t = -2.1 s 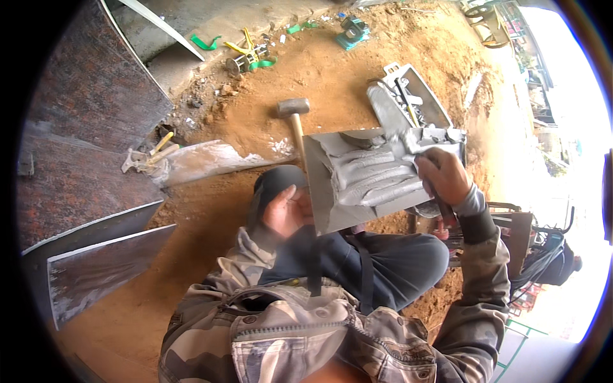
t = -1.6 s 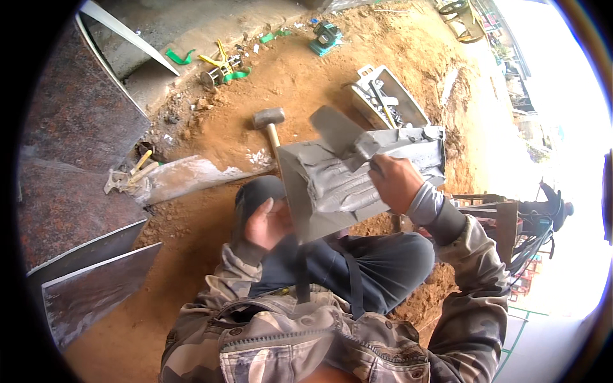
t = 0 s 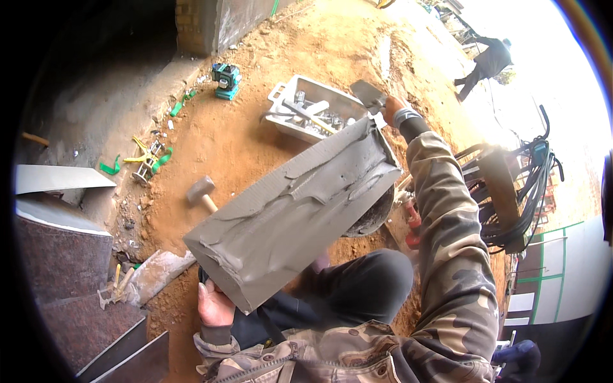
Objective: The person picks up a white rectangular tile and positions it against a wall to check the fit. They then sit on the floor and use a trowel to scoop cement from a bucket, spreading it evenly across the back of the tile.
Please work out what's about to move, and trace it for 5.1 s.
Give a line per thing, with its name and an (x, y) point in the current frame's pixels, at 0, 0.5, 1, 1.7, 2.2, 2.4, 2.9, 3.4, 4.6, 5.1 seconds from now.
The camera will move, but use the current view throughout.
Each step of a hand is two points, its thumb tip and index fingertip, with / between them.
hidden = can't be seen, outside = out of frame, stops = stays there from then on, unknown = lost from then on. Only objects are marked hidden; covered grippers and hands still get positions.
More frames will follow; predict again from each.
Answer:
metal trowel with dark handle: (373, 98) (398, 138) (390, 130) (318, 185) hidden hidden hidden (368, 192) (344, 177) (348, 161)
left hand: (195, 286)/(220, 268) (194, 285)/(219, 269) (197, 287)/(216, 268) (196, 282)/(219, 267) (224, 263)/(240, 257) (214, 261)/(232, 252) (200, 258)/(223, 249) (198, 290)/(221, 283) (214, 360)/(233, 354) outside
right hand: (381, 107)/(388, 108) (417, 141)/(414, 150) (401, 137)/(405, 143) (363, 186)/(354, 191) (344, 165)/(339, 160) (339, 169)/(334, 160) (358, 190)/(352, 180) (384, 229)/(371, 230) (369, 208)/(364, 217) (373, 197)/(357, 196)

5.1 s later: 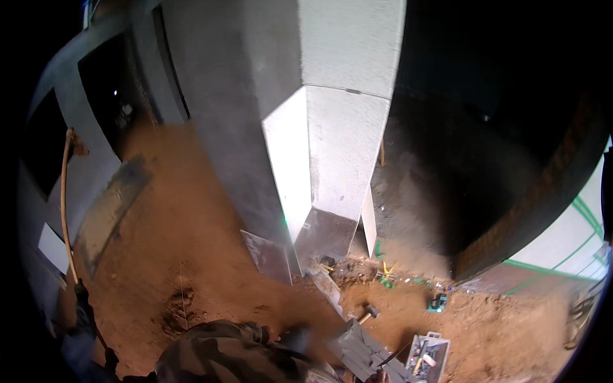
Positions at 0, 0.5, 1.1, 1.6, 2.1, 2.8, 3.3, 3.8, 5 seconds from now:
metal trowel with dark handle: (389, 360) (377, 342) (371, 304) (362, 328) (368, 359) (364, 352) (364, 370) (336, 335) (369, 372)
left hand: (281, 340)/(278, 336) (283, 323)/(280, 324) (278, 303)/(274, 305) (266, 306)/(264, 305) (282, 309)/(279, 307) (274, 310)/(270, 307) (277, 318)/(276, 317) (265, 334)/(263, 333) (262, 344)/(258, 341)
right hand: (378, 368)/(378, 365) (376, 352)/(370, 353) (374, 312)/(366, 316) (364, 334)/(357, 334) (359, 370)/(352, 367) (357, 363)/(347, 361) (355, 380)/(347, 379) (337, 343)/(332, 346) outside

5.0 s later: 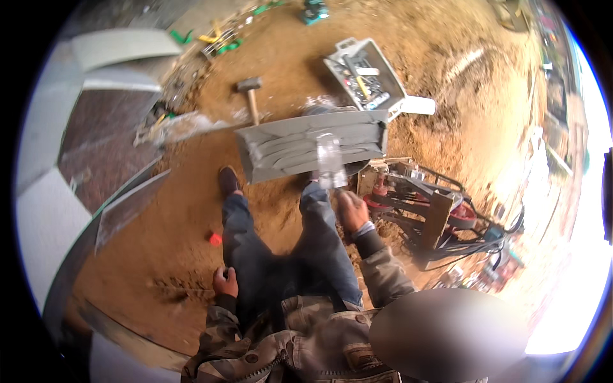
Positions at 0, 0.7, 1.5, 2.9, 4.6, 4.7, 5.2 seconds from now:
metal trowel with dark handle: (331, 169) (384, 139) (382, 155) (274, 165) (357, 149) (334, 156) (379, 159)
left hand: (231, 269)/(227, 268) (271, 254)/(264, 256) (263, 240)/(257, 243) (224, 161)/(234, 167) stops
right hand: (342, 194)/(337, 201) (384, 155)/(385, 155) (386, 174)/(380, 178) (278, 188)/(281, 191) (358, 168)/(357, 173) (346, 174)/(347, 177) (379, 173)/(372, 178)

